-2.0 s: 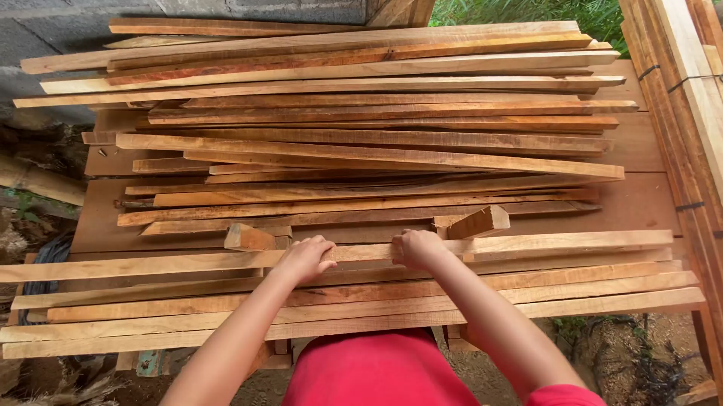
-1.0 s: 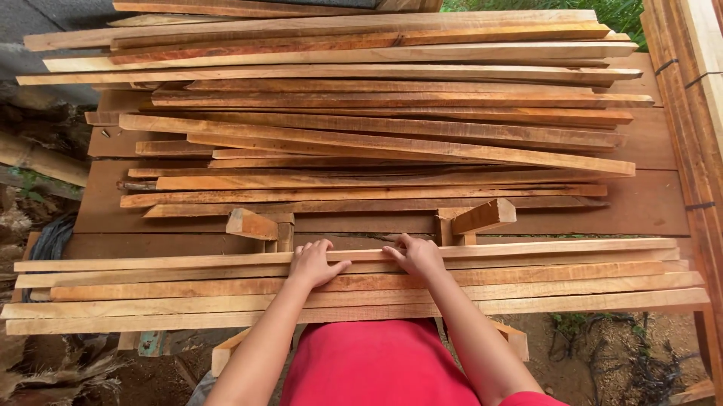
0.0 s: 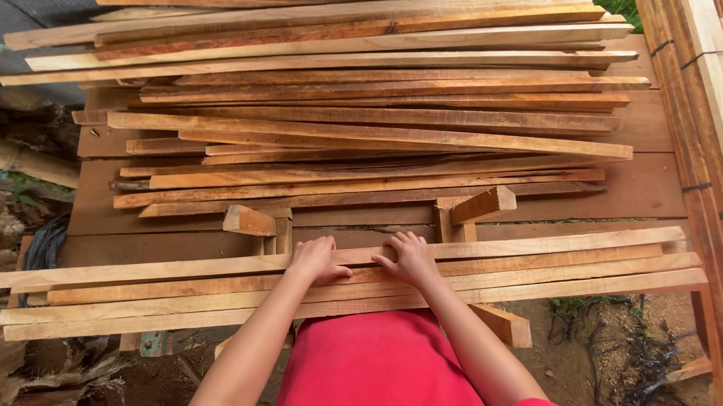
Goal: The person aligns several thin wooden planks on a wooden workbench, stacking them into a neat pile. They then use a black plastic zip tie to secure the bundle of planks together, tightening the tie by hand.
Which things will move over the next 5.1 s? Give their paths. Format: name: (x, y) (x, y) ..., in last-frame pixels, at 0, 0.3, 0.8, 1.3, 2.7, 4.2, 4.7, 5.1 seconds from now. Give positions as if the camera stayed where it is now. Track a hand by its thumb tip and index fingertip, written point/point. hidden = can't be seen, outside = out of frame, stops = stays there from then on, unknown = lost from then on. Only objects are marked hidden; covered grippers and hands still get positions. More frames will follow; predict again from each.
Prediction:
left hand: (349, 273)/(330, 254) (351, 284)/(337, 251) (352, 286)/(338, 254) (351, 284)/(337, 253) (354, 254)/(337, 256) (348, 280)/(338, 251) (346, 271)/(340, 253) (342, 259)/(342, 249)
right hand: (375, 257)/(386, 246) (377, 259)/(384, 247) (376, 261)/(384, 244) (381, 257)/(393, 250) (381, 274)/(384, 255) (381, 255)/(385, 247) (381, 262)/(385, 247) (379, 251)/(381, 242)

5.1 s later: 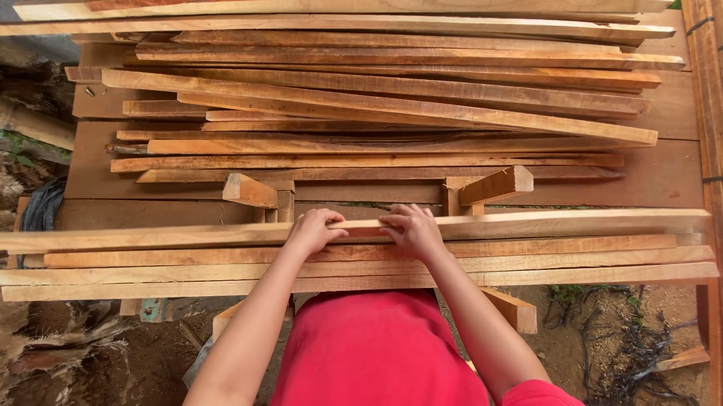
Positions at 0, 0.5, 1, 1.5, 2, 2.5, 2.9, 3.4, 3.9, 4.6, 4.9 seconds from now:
pale wooden plank: (361, 229) (360, 214) (357, 215) (357, 215) (357, 215) (357, 215) (357, 215) (357, 215) (363, 215) (359, 246) (357, 247)
orange-brown wooden plank: (365, 253) (365, 253) (364, 249) (365, 236) (363, 236) (362, 233) (366, 267) (371, 286) stops
left hand: (343, 237)/(343, 226) (343, 217)/(343, 209) (354, 261)/(352, 244) (355, 245)/(353, 229) (337, 247)/(343, 228) (339, 247)/(345, 227) (345, 280)/(350, 260) (348, 298)/(350, 280) (349, 218)/(342, 207) (339, 243)/(336, 241) (340, 252)/(336, 240)
right hand: (382, 230)/(384, 220) (383, 215)/(383, 209) (379, 259)/(382, 241) (380, 241)/(382, 226) (380, 241)/(382, 224) (382, 240)/(385, 223) (390, 272)/(392, 256) (389, 295)/(393, 279) (394, 213)/(403, 207) (391, 248)/(397, 239) (392, 248)/(397, 239)

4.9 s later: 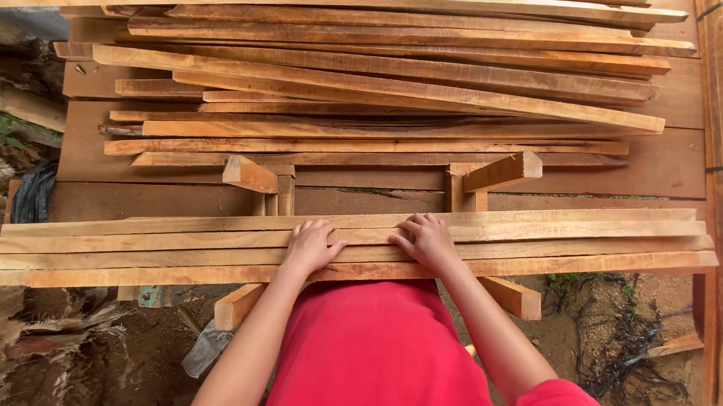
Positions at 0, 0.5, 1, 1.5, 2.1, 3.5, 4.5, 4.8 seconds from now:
orange-brown wooden plank: (368, 271) (368, 271) (368, 271) (368, 271) (368, 271) (371, 238) (366, 220) (366, 222)
left hand: (341, 242)/(337, 230) (350, 250)/(340, 242) (350, 244)/(348, 226) (358, 249)/(351, 227) (356, 232)/(346, 208) (344, 251)/(344, 234) (345, 233)/(342, 213) (344, 233)/(340, 215)
right hand: (395, 238)/(400, 229) (393, 250)/(405, 237) (394, 241)/(397, 226) (393, 242)/(396, 227) (388, 226)/(402, 202) (401, 250)/(401, 231) (384, 228)/(390, 211) (387, 231)/(392, 214)

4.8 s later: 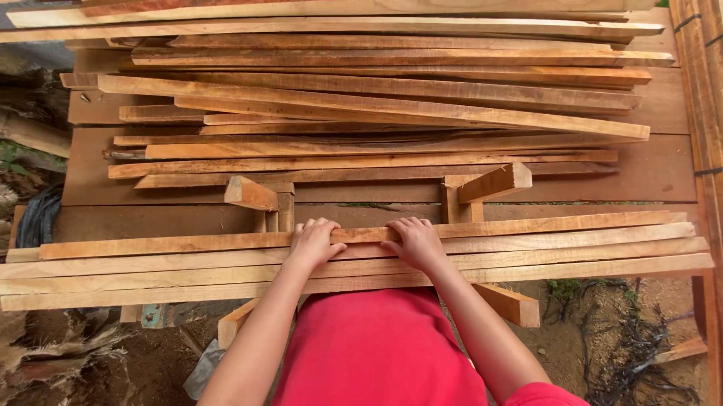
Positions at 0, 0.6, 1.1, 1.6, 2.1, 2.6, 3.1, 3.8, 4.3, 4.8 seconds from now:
pale wooden plank: (359, 250) (359, 250) (359, 250) (359, 250) (361, 246) (354, 242) (348, 244) (334, 241) (340, 239) (335, 243)
left hand: (342, 247)/(337, 229) (351, 238)/(344, 224) (354, 251)/(345, 226) (356, 251)/(343, 225) (355, 251)/(343, 221) (368, 287)/(352, 224) (365, 294)/(358, 228) (360, 286)/(359, 228) stops
right hand: (385, 244)/(388, 226) (378, 239)/(383, 223) (378, 240)/(382, 224) (379, 232)/(384, 219) (360, 227)/(383, 231) (359, 230)/(385, 231) (357, 244)/(381, 232) (359, 242)/(377, 232) (357, 242)/(372, 227) (355, 242)/(371, 229)

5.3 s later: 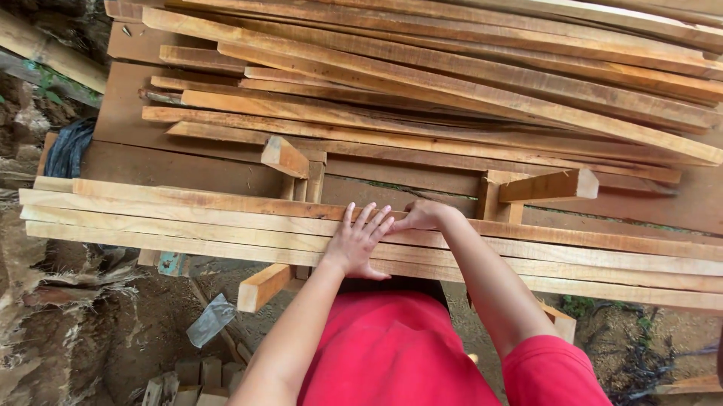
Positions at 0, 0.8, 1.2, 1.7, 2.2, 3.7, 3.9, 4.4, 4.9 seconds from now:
pale wooden plank: (371, 233) (376, 235) (373, 237) (366, 234) (371, 237) (387, 238) stops
orange-brown wooden plank: (382, 218) (386, 219) (385, 221) (377, 219) (383, 220) (399, 222) stops
left hand: (387, 278)/(392, 218) (346, 237)/(340, 257) (346, 242)/(339, 259) (345, 238)/(339, 252) (393, 258)/(390, 241) (410, 291)/(411, 224) (400, 281)/(415, 222) (402, 280)/(414, 220) (447, 250)/(434, 212)
right hand: (385, 232)/(407, 222) (388, 233)/(406, 214) (372, 233)/(399, 231) (364, 233)/(395, 222) (376, 229)/(391, 224) (403, 205)/(421, 227) (404, 201)/(424, 226) (409, 200)/(418, 213) (504, 234)/(517, 225)

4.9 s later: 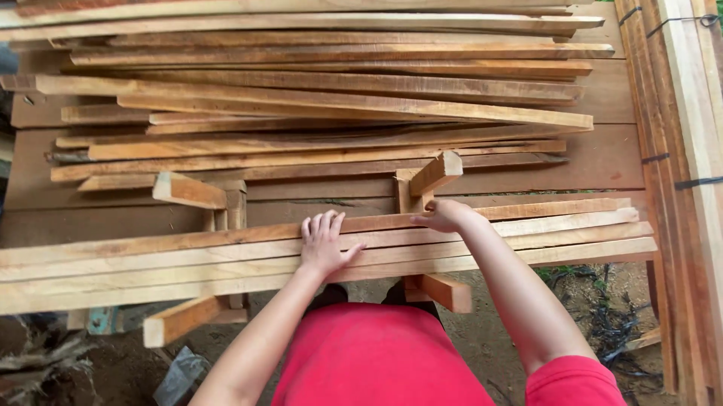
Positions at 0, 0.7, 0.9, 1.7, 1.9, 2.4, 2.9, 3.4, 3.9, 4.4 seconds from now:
pale wooden plank: (311, 246) (303, 236) (305, 240) (304, 240) (304, 238) (320, 240) (349, 240) stops
orange-brown wooden plank: (319, 228) (320, 218) (324, 220) (324, 220) (324, 218) (346, 220) (427, 210) (447, 195) (422, 188) (427, 195)
left hand: (361, 247)/(343, 214) (402, 216)/(383, 206) (403, 218)/(384, 207) (402, 218)/(385, 207) (403, 217)/(385, 206) (425, 213)/(399, 206) (585, 195)/(550, 193) (588, 197)/(557, 190) (579, 197)/(553, 189) (581, 198)/(555, 190)
right hand: (410, 222)/(427, 212) (440, 230)/(447, 203) (440, 231)/(446, 203) (442, 229)/(449, 202) (443, 228)/(450, 201) (529, 211)/(533, 188) (612, 190)/(607, 190) (601, 181)/(594, 193) (571, 188)/(569, 202) (574, 191)/(574, 202)

